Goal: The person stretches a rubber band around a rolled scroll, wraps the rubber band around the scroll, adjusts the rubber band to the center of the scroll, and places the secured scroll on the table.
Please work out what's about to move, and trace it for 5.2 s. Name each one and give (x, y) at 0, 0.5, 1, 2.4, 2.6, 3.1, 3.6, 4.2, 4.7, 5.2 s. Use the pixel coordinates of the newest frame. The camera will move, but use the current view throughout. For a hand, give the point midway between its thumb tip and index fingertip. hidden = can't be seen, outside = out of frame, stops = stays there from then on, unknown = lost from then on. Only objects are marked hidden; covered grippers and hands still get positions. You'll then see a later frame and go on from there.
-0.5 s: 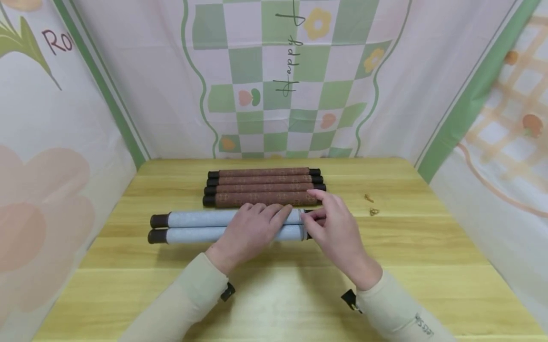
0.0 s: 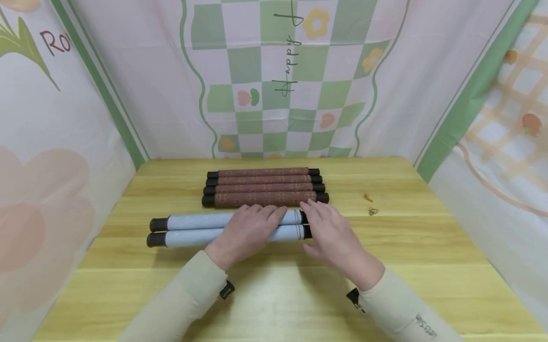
light blue rolled scroll: (237, 228) (240, 230) (244, 233) (256, 237) (260, 236) stops
tan rubber band: (301, 225) (301, 228) hidden hidden hidden hidden (319, 237) hidden hidden hidden
left hand: (291, 215) (293, 219) (294, 224) (286, 237) (276, 237) (262, 236) stops
right hand: (314, 223) (314, 226) (315, 233) (313, 241) (316, 240) (321, 237) (324, 235) (326, 238) (321, 238) (312, 240)

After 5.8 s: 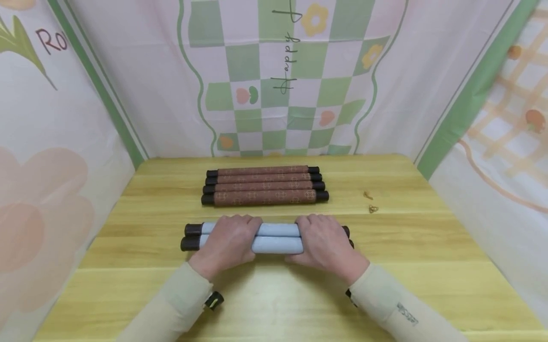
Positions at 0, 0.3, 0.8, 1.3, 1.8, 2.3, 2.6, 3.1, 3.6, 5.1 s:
light blue rolled scroll: (267, 237) (263, 235) (265, 235) (271, 237) (267, 236) (269, 237) (270, 237) (272, 238) (275, 241) (283, 238)
right hand: (305, 242) (317, 237) (319, 239) (304, 242) (308, 238) (317, 240) (314, 241) (307, 244) (297, 246) (305, 243)

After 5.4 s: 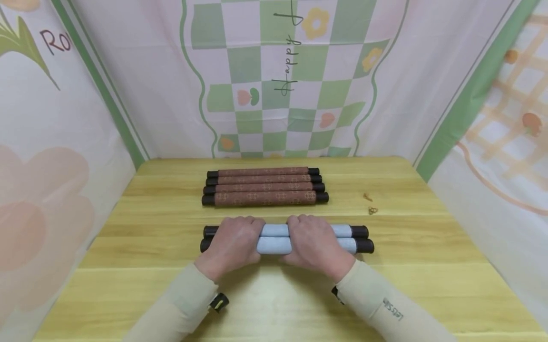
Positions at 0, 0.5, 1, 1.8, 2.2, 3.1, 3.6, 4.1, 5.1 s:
tan rubber band: hidden (295, 237) (298, 243) (292, 237) (289, 234) (285, 236) (284, 237) stops
right hand: (298, 246) (308, 244) (311, 245) (293, 244) (308, 241) (290, 248) (299, 245) (294, 249) (300, 239)

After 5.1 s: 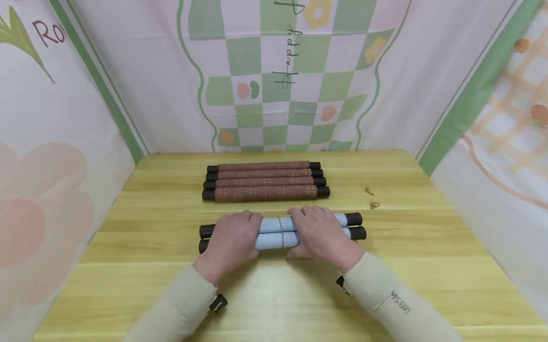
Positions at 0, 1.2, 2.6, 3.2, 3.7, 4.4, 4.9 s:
light blue rolled scroll: (283, 232) (285, 228) (275, 205) (276, 207) (273, 208) (250, 190) (199, 179)
tan rubber band: (282, 232) (285, 228) (274, 205) (275, 206) (274, 207) (250, 189) (199, 178)
left hand: (269, 233) (270, 227) (279, 233) (280, 235) (280, 228) (259, 213) (210, 197)
right hand: (301, 233) (297, 207) (304, 214) (300, 213) (302, 210) (308, 210) (321, 207)

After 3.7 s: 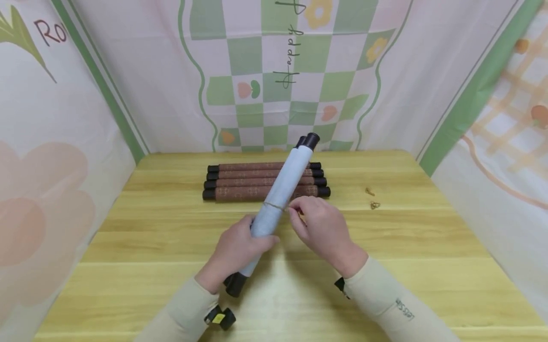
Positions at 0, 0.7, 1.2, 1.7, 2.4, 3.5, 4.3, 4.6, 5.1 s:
light blue rolled scroll: (274, 207) (251, 189) (199, 179) (159, 184) (144, 198) stops
tan rubber band: (275, 206) (251, 188) (199, 177) (160, 182) (145, 195) stops
left hand: (281, 228) (260, 213) (210, 197) (171, 207) (154, 217) (154, 218) (212, 202) (244, 203) (274, 209)
right hand: (302, 209) (309, 210) (321, 207) (325, 207) (331, 209) (356, 202) (383, 210) (368, 202) (329, 200)

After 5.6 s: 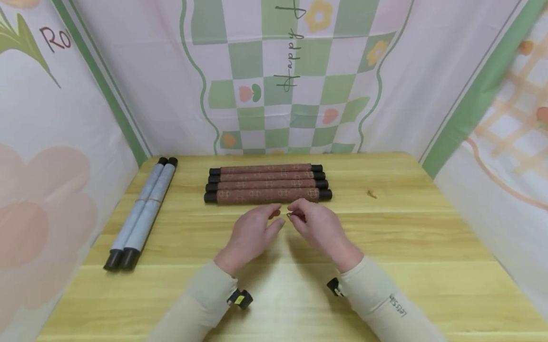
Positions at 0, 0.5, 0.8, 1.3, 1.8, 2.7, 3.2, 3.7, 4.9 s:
left hand: (293, 212) (296, 216) (293, 217) (287, 214) (292, 219) (294, 217) (294, 221) (289, 220) (293, 223)

